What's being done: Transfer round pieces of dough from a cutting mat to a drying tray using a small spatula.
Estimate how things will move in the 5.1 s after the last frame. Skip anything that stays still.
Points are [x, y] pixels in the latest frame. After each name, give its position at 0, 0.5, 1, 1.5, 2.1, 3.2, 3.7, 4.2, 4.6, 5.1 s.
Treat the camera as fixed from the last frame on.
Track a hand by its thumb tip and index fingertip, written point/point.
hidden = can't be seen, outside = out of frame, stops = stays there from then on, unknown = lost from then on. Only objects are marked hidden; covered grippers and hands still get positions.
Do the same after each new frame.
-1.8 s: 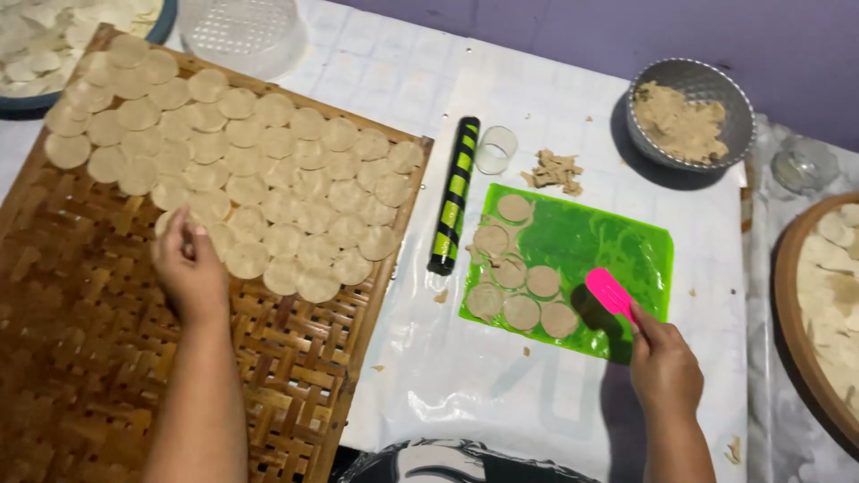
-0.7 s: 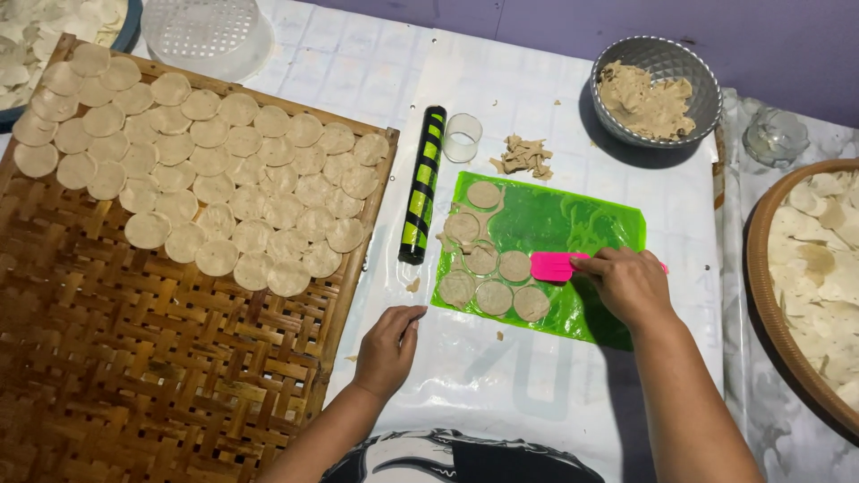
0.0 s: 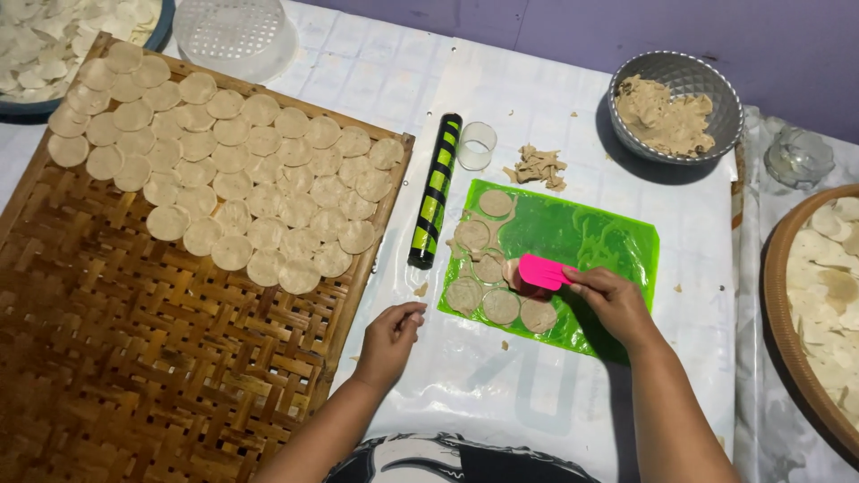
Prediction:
pink spatula: [556, 276] [577, 266] [585, 277] [585, 277] [585, 277] [585, 277] [572, 267] [590, 277] [595, 339] [577, 337]
round dough piece: [515, 274] [511, 272] [516, 268] [516, 267] [436, 289] [139, 204] stops
left hand: [419, 317]/[424, 307] [446, 314]/[452, 302] [440, 317]/[446, 305] [441, 305]/[449, 295] [434, 283]/[433, 278] [117, 208]/[117, 199] [189, 215]/[158, 193] [435, 333]/[445, 314] stops
right hand: [574, 289]/[566, 271] [586, 286]/[590, 264] [518, 289]/[526, 279] [536, 268]/[532, 269] [478, 306]/[482, 278] [533, 321]/[529, 306] [592, 275]/[599, 276] [592, 296]/[602, 274] [582, 359]/[593, 331] [564, 351]/[568, 332]

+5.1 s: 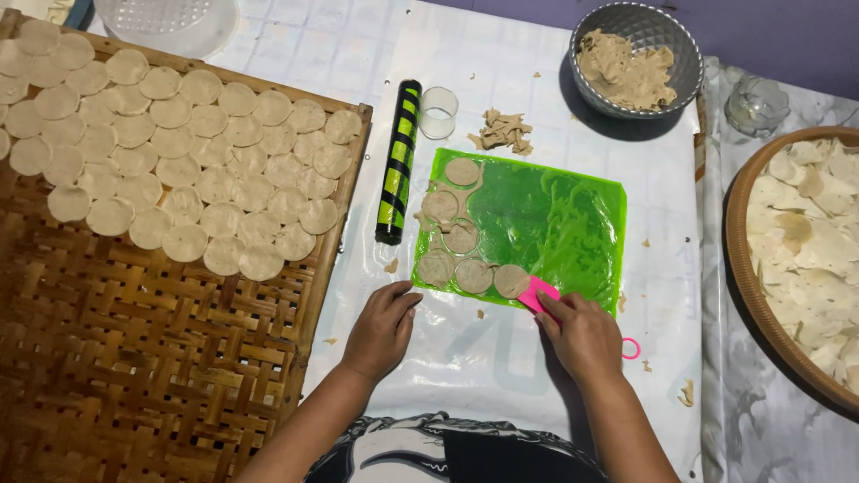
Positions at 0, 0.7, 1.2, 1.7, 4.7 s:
pink spatula: [550, 302] [564, 275] [570, 274] hidden [589, 277]
round dough piece: [510, 280] [510, 280] [498, 281] [502, 278] [15, 178]
left hand: [411, 313]/[418, 297] [432, 301]/[438, 289] [410, 311]/[418, 297] [426, 300]/[435, 288] outside
right hand: [538, 317]/[541, 298] [555, 290]/[559, 267] [506, 273]/[509, 264] [502, 267]/[503, 258] [602, 280]/[603, 278]

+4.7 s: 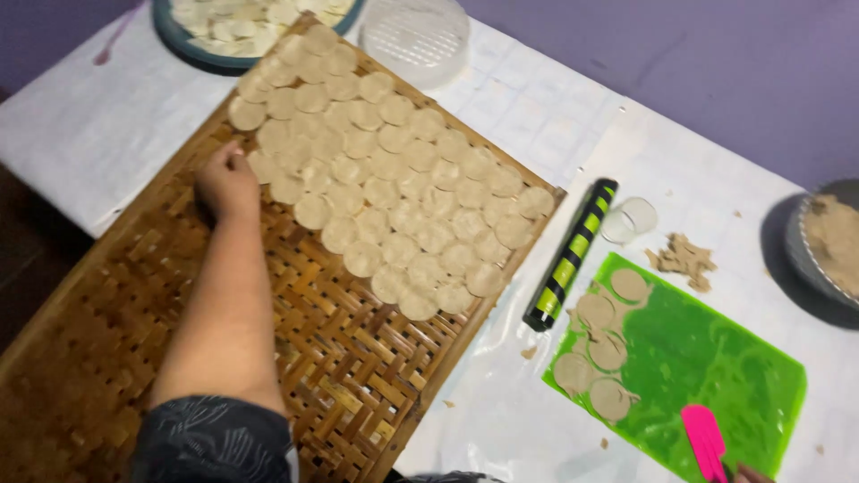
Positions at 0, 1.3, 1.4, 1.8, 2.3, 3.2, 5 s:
pink spatula: [706, 445] [684, 405] [681, 394] [657, 360] [703, 299] [668, 352] hidden
round dough piece: [260, 166] [274, 189] stops
round dough piece: [629, 284] [629, 284] [629, 284] [629, 284] [629, 284] [629, 284] [247, 171]
left hand: [235, 150]/[235, 144] [533, 423]/[543, 409] [535, 425]/[544, 411] [535, 429]/[544, 417] [535, 428]/[543, 415] [529, 421]/[540, 407] [225, 169]/[226, 165]
right hand: [726, 460]/[725, 456] [701, 433]/[708, 413] [700, 424]/[699, 403] [666, 389]/[667, 371] [704, 322]/[713, 307] [681, 383]/[684, 363] unknown

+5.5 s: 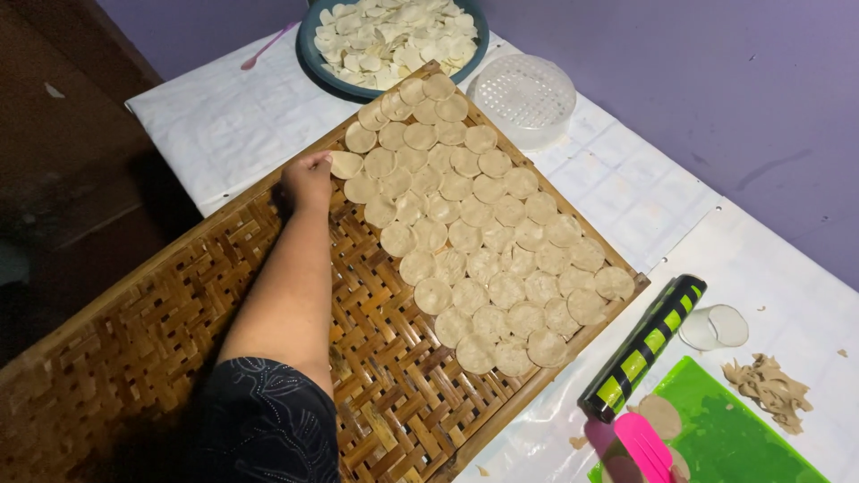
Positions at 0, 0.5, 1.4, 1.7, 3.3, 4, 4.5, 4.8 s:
pink spatula: hidden [746, 475] outside [707, 475] hidden outside outside outside
round dough piece: [345, 165] [352, 161] [353, 180] stops
round dough piece: [659, 416] [659, 416] [659, 416] [654, 418] [339, 152] [315, 143] [338, 166] [356, 184]
left hand: [328, 158]/[330, 154] [334, 171]/[311, 153] outside outside/[590, 482] [324, 149]/[319, 144] [311, 154]/[271, 132] [508, 360]/[505, 310] outside

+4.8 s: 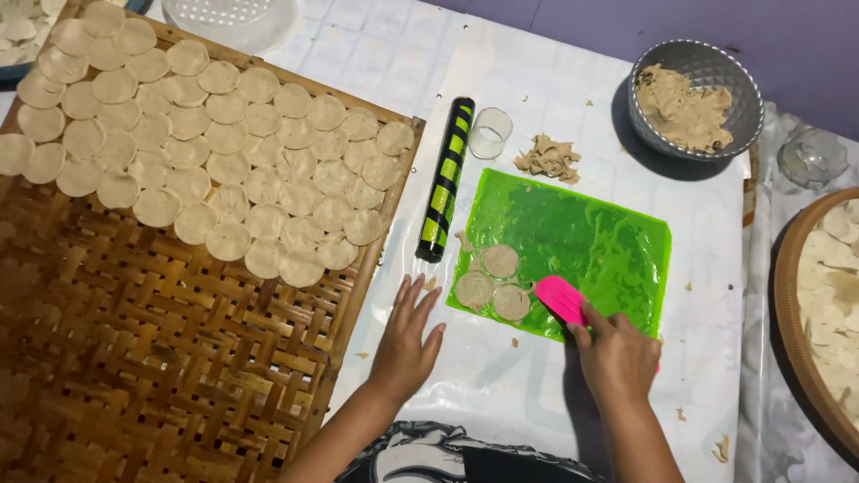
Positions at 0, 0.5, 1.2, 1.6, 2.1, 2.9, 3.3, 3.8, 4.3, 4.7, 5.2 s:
pink spatula: [568, 306] [555, 301] [563, 287] [558, 278] [555, 271] [499, 317] [534, 321] [573, 318] [601, 312] [574, 331] [560, 316]
round dough piece: [499, 260] [499, 260] [499, 260] [494, 258] [500, 243] [414, 268] [359, 284] [359, 288] [344, 288] stops
left hand: [441, 326]/[436, 289] [469, 340]/[461, 306] [466, 341]/[457, 307] [465, 339]/[456, 306] [450, 322]/[448, 295] [396, 302]/[395, 298] [346, 289]/[344, 287] [350, 291]/[348, 284] [323, 287]/[319, 284] [424, 314]/[421, 295] [451, 333]/[452, 317]
right hand: [573, 326]/[586, 305] [559, 324]/[565, 298] [573, 305]/[579, 283] [567, 297]/[569, 274] [555, 291]/[558, 264] [519, 341]/[515, 310] [551, 347]/[551, 316] [587, 344]/[590, 311] [610, 338]/[616, 311] [584, 349]/[588, 323] [569, 335]/[572, 310]

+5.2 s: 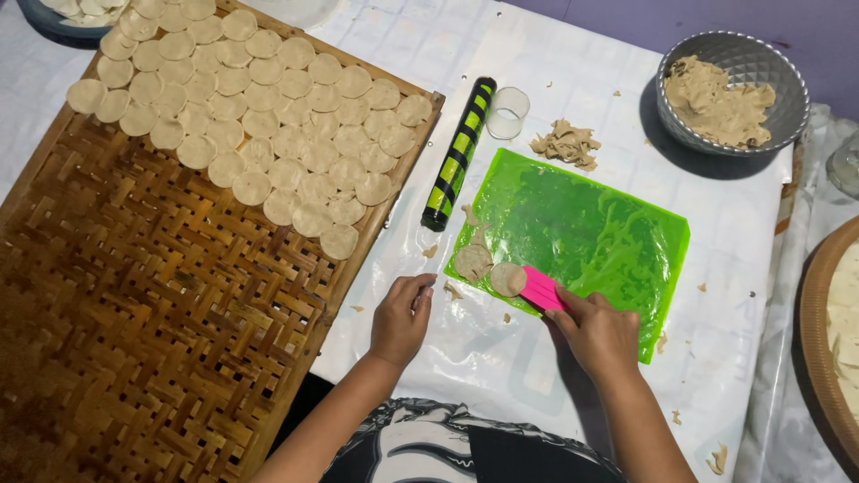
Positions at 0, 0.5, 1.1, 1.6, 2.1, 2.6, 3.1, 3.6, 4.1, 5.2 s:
pink spatula: [546, 294] [502, 310] [504, 309] [495, 303] [520, 296] [502, 279] [526, 262] [473, 235] [540, 236] [568, 224]
round dough piece: [507, 279] [460, 301] [306, 261] [257, 227] [248, 221] [240, 218] stops
left hand: [429, 291]/[433, 277] [444, 285]/[460, 289] [303, 259]/[308, 254] [242, 219]/[243, 212] [232, 212]/[228, 213] [271, 218]/[275, 207] [432, 315]/[444, 283] [430, 311]/[438, 279] [419, 285]/[424, 252] [426, 295]/[431, 267]
right hand: [552, 313]/[561, 290] [517, 335]/[515, 303] [517, 334]/[523, 304] [506, 327]/[513, 297] [528, 323]/[539, 294] [516, 305]/[518, 297] [524, 286]/[534, 294] [492, 252]/[503, 256] [540, 262]/[550, 266] [571, 252]/[566, 254]

